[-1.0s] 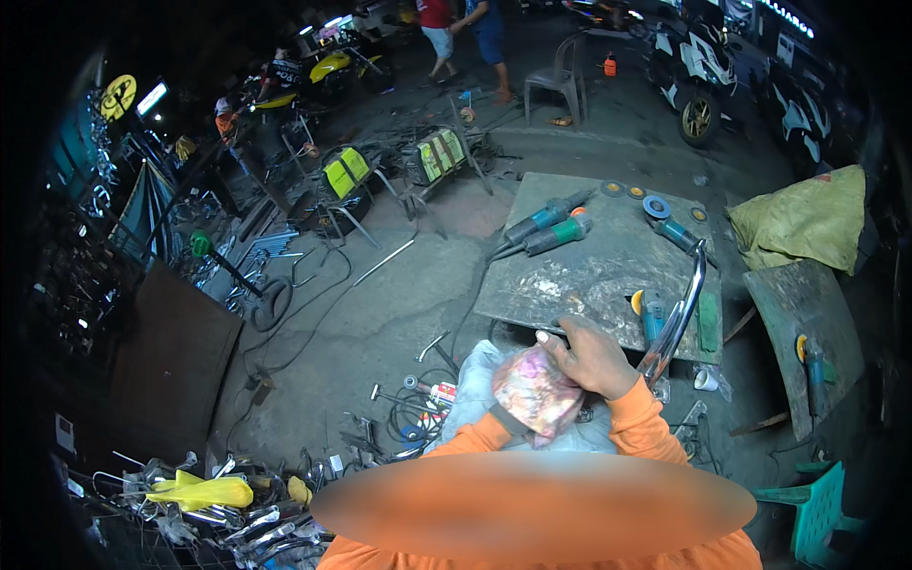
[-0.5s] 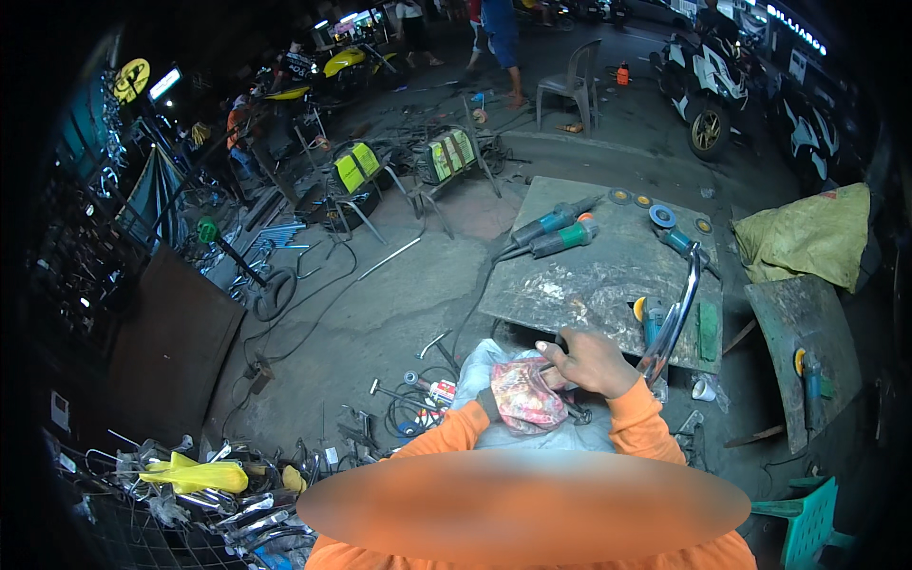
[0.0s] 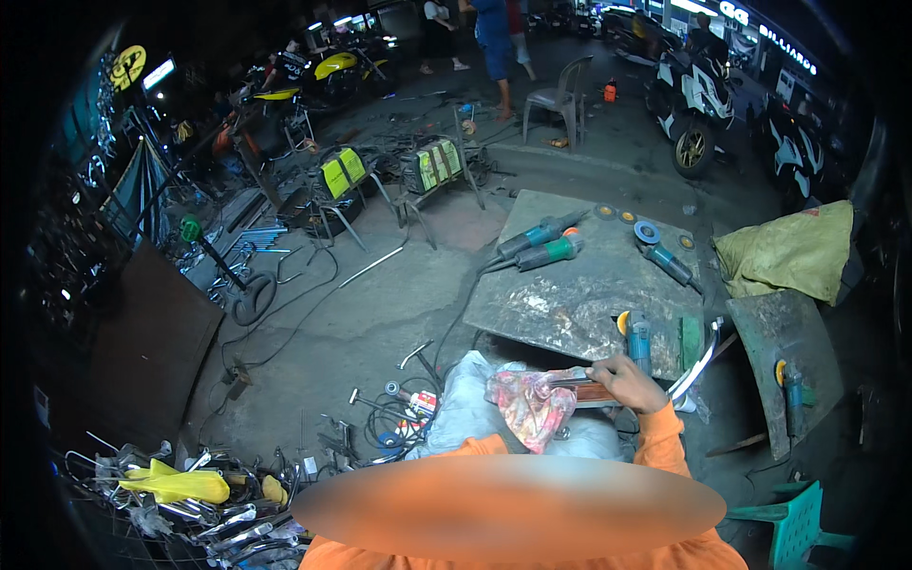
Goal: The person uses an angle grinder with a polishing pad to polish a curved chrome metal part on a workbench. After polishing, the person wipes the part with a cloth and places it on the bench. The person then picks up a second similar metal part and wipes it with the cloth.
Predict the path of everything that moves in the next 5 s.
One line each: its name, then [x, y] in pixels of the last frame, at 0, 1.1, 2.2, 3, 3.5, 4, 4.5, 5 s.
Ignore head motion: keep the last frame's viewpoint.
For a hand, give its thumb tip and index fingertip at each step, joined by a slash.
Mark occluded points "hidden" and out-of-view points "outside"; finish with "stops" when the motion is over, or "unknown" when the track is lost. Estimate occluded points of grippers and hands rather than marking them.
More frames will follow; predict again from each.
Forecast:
pink floral cloth: [532, 405] [563, 374] [499, 298] [542, 381] [567, 372] [494, 294] [512, 296] [580, 314]
curved chrome metal part: [677, 388] [614, 445] [573, 361] [587, 368] [554, 280] [603, 349] [589, 357] [610, 358]
left hand: [561, 407]/[564, 378] [592, 418]/[598, 368] [522, 282]/[521, 256] [568, 391]/[568, 337] [594, 397]/[603, 347] [536, 299]/[524, 257] [540, 289]/[537, 251] [610, 332]/[625, 300]
right hand: [589, 370]/[599, 382] [626, 342]/[584, 329] [570, 402]/[551, 357] [610, 371]/[566, 349] [643, 351]/[594, 329] [644, 353]/[590, 344] [620, 357]/[579, 344] [640, 337]/[594, 316]

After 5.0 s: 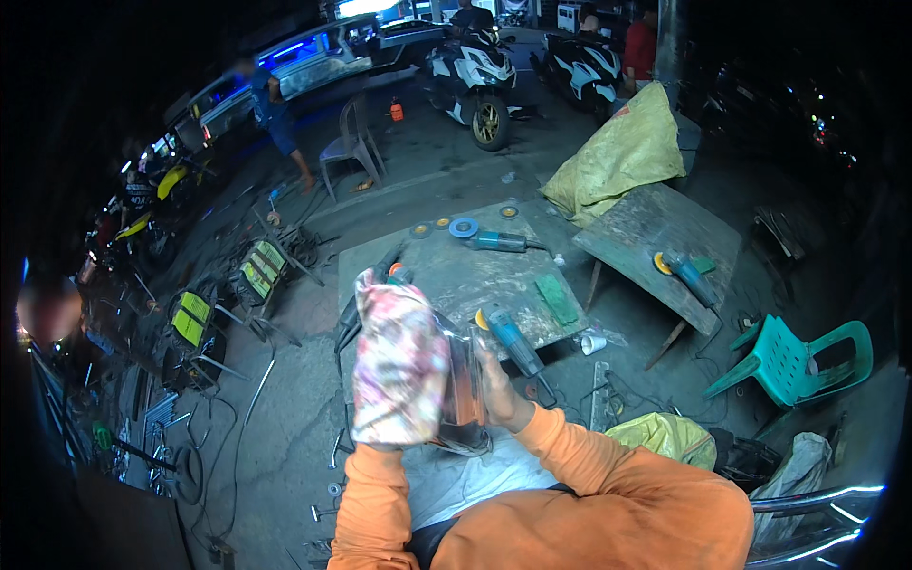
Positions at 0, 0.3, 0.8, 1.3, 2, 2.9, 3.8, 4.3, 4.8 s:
pink floral cloth: [398, 361] [405, 361] [389, 358] [425, 385] [347, 389] [356, 368] [345, 415] [328, 388] [331, 377]
curved chrome metal part: [462, 373] [475, 380] [466, 383] [495, 381] [438, 380] [462, 384] [404, 440] [414, 441] [397, 443]
left hand: [436, 358]/[431, 324] [439, 364]/[430, 332] [431, 344]/[424, 330] [473, 411]/[469, 369] [350, 368]/[330, 342] [378, 359]/[356, 321] [343, 380]/[360, 361] [369, 374]/[353, 346] [360, 372]/[344, 332]
right hand: [476, 340]/[428, 345] [482, 339]/[434, 340] [502, 344]/[442, 359] [501, 334]/[450, 336] [474, 360]/[423, 386] [508, 374]/[442, 394] [460, 526]/[396, 471] [440, 495]/[400, 451] [407, 497]/[389, 450]

